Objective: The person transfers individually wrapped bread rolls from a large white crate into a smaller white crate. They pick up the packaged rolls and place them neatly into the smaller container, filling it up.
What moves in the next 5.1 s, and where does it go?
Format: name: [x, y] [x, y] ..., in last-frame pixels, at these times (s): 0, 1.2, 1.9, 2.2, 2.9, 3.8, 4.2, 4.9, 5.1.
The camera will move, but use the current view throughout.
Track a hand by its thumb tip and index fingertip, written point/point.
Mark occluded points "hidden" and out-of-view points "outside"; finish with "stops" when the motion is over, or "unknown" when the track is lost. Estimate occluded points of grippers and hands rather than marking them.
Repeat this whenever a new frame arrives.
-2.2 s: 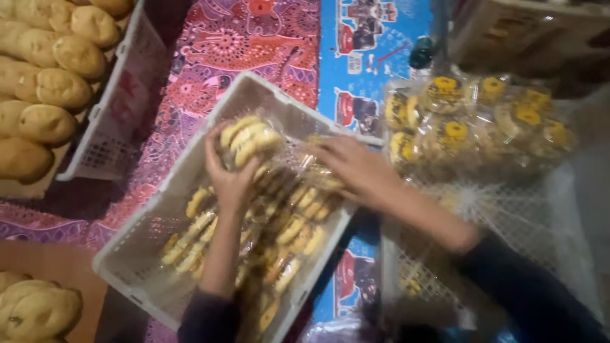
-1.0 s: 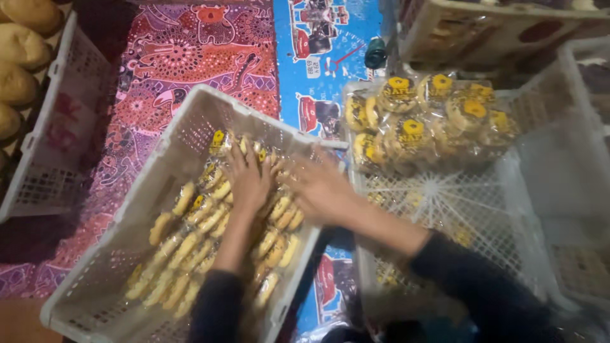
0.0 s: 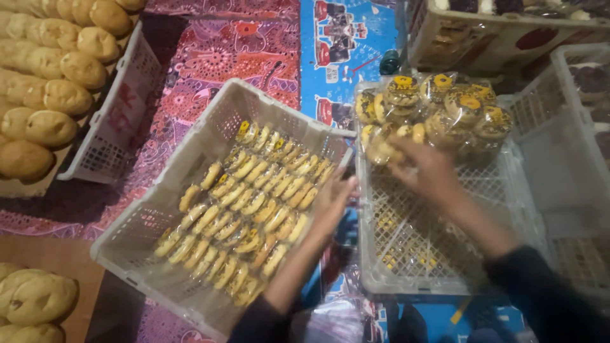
wrapped roll with yellow label: [383, 150] [319, 160] stops
wrapped roll with yellow label: [493, 122] [474, 123] [302, 184] [300, 188] hidden [298, 191] stops
wrapped roll with yellow label: hidden hidden [480, 127] [489, 125] [371, 161] [282, 221] stops
wrapped roll with yellow label: hidden hidden [440, 132] [440, 132] [440, 132] [461, 132] [493, 103] [271, 250] [243, 254]
left hand: [347, 179]/[346, 172] [283, 162]/[271, 149] [281, 184]/[279, 183] [294, 188]/[287, 176] [322, 168]/[323, 152] [288, 220]/[269, 200] [265, 197]/[254, 184] [268, 237]/[261, 215] [238, 258]/[235, 230]
right hand: [391, 170]/[390, 143] [441, 150]/[443, 101] [287, 214]/[285, 167] [431, 125]/[456, 117] [398, 160]/[384, 157] [461, 117]/[471, 118] [485, 89]/[496, 87] [281, 234]/[276, 201] [324, 185]/[316, 173]

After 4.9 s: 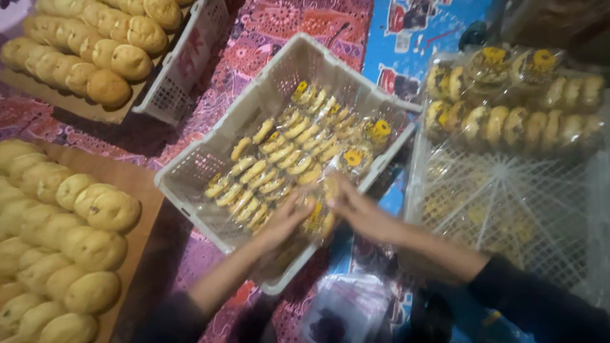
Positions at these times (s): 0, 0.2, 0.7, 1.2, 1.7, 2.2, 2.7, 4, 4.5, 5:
wrapped roll with yellow label: [317, 212] [286, 211] [301, 217] hidden hidden hidden [300, 219] stops
wrapped roll with yellow label: hidden [593, 123] [583, 140] [586, 146] [568, 132] [273, 231] [286, 253] [276, 252] stops
wrapped roll with yellow label: hidden hidden hidden hidden hidden [531, 138] [531, 138] [538, 135] [563, 134] [359, 156]
left hand: [316, 198]/[310, 177] [281, 213]/[281, 188] [308, 220]/[301, 189] [306, 206]/[294, 174] [319, 187]/[324, 175] [283, 222]/[290, 200] [285, 238]/[280, 222] [299, 207]/[286, 179] [299, 181]/[298, 166] [352, 135]/[359, 134]
right hand: [331, 198]/[329, 164] [385, 156]/[375, 144] [580, 132]/[583, 128] [549, 160]/[595, 127] [585, 151]/[603, 128] [353, 240]/[320, 227] [408, 211]/[398, 185] [523, 141]/[553, 119] [564, 132]/[590, 120] [379, 172]/[353, 158]

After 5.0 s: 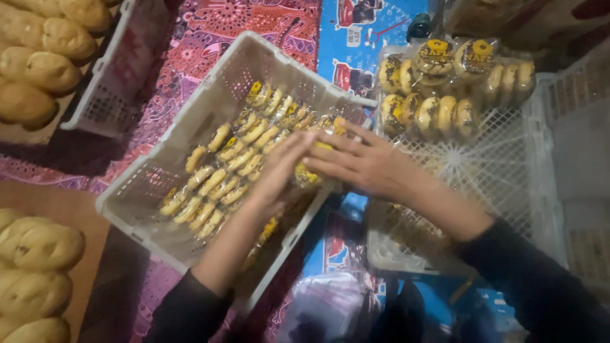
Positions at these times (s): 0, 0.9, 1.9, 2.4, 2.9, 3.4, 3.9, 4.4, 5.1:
wrapped roll with yellow label: [315, 160] [300, 105] stops
wrapped roll with yellow label: [466, 117] [466, 106] [263, 140] [279, 140] stops
wrapped roll with yellow label: hidden [431, 110] [431, 110] [434, 113] [434, 108] [258, 168] [252, 182] [250, 174] hidden
wrapped roll with yellow label: [393, 113] [393, 113] [393, 113] [393, 113] [393, 113] [393, 113] [397, 112] [441, 111] [502, 43]
left hand: [307, 136]/[315, 134] [288, 97]/[277, 94] [255, 137]/[243, 130] [269, 142]/[246, 129] [247, 131]/[235, 121] [249, 154]/[254, 155] [250, 176]/[231, 162] [263, 168]/[235, 143] [270, 169]/[249, 125]
right hand: [339, 172]/[311, 161] [442, 109]/[458, 96] [454, 116]/[483, 91] [416, 122]/[433, 103] [430, 119]/[442, 98] [321, 191]/[294, 176] [380, 132]/[387, 121] [431, 117]/[446, 93] [485, 57]/[509, 27]

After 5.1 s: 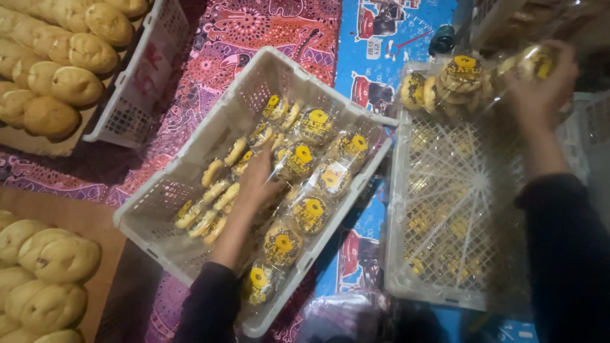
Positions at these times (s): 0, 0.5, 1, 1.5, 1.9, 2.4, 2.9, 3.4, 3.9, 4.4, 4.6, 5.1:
wrapped roll with yellow label: [536, 65] [584, 56] [592, 88] [458, 148] [240, 205] [234, 225] [252, 220] [253, 213] hidden hidden hidden [246, 205]
wrapped roll with yellow label: [462, 71] [462, 71] [462, 71] [462, 71] [462, 71] [462, 71] [462, 71] [462, 71] [462, 71] [459, 69] [342, 102] [221, 249]
left hand: [288, 183]/[269, 139] [300, 178]/[268, 140] [299, 158]/[267, 136] [303, 160]/[281, 112] [221, 180]/[241, 173] [217, 211]/[212, 213] [262, 234]/[243, 194] [259, 235]/[252, 188] [272, 203]/[264, 165] [288, 166]/[274, 140] [277, 148]/[284, 125] [221, 255]/[219, 230]
right hand: [517, 79]/[545, 49] [578, 79]/[574, 76] [580, 105]/[602, 78] [440, 176]/[463, 117] [242, 223]/[222, 175] [263, 220]/[254, 204] [275, 172]/[269, 166] [272, 162]/[260, 127] [329, 123]/[330, 100] [430, 85]/[460, 40] [333, 131]/[361, 80] [319, 220]/[316, 189]

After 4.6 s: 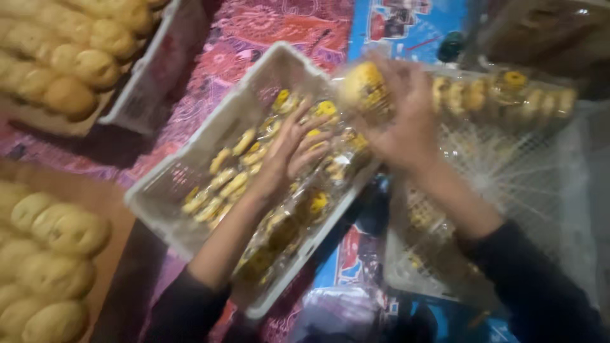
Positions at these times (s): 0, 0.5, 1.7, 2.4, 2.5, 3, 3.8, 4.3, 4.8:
wrapped roll with yellow label: [365, 88] [232, 233] stops
wrapped roll with yellow label: [566, 103] hidden [372, 192] [299, 95] stops
wrapped roll with yellow label: [511, 85] [511, 85] [511, 85] [511, 85] [525, 78] [560, 99] [367, 161] [274, 128] [288, 126]
left hand: [296, 133]/[303, 113] [232, 239]/[230, 216] [369, 201]/[369, 133] [326, 94]/[302, 71] [324, 93]/[301, 71] [307, 94]/[293, 77] [349, 124]/[362, 124] [258, 114]/[246, 120] [280, 121]/[261, 121]
right hand: [353, 118]/[385, 67] [332, 206]/[331, 176] [404, 208]/[381, 186] [515, 93]/[543, 74] [509, 84]/[554, 54] [551, 83]/[560, 73] [377, 157]/[365, 123] [429, 144]/[437, 105] [487, 105]/[518, 76]

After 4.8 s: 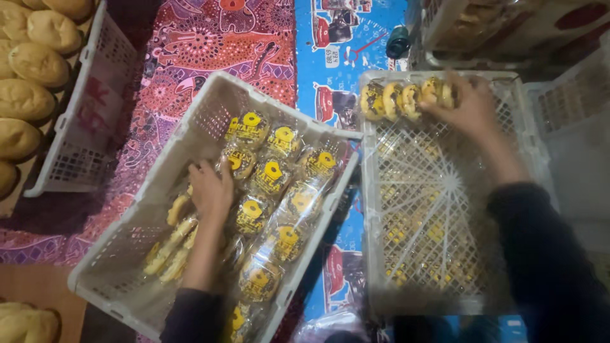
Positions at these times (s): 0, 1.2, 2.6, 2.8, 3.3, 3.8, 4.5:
wrapped roll with yellow label: [236, 163] [223, 170] stops
wrapped roll with yellow label: [457, 95] [195, 196] [201, 199] stops
wrapped roll with yellow label: [412, 101] [399, 110] [183, 233] [195, 224] [174, 243] stops
wrapped roll with yellow label: [373, 101] [373, 101] [367, 104] [370, 106] [202, 261] [175, 259] [151, 268]
left hand: [225, 160]/[206, 162] [190, 192]/[181, 185] [172, 235]/[172, 224] [182, 224]/[174, 215] [136, 245]/[152, 222] [162, 253]/[148, 253] [138, 305]/[103, 301]
right hand: [429, 108]/[451, 74] [346, 148]/[363, 111] [349, 123]/[373, 81] [358, 115]/[372, 89] [229, 246]/[207, 236] [234, 288]/[208, 279] [320, 152]/[329, 121]

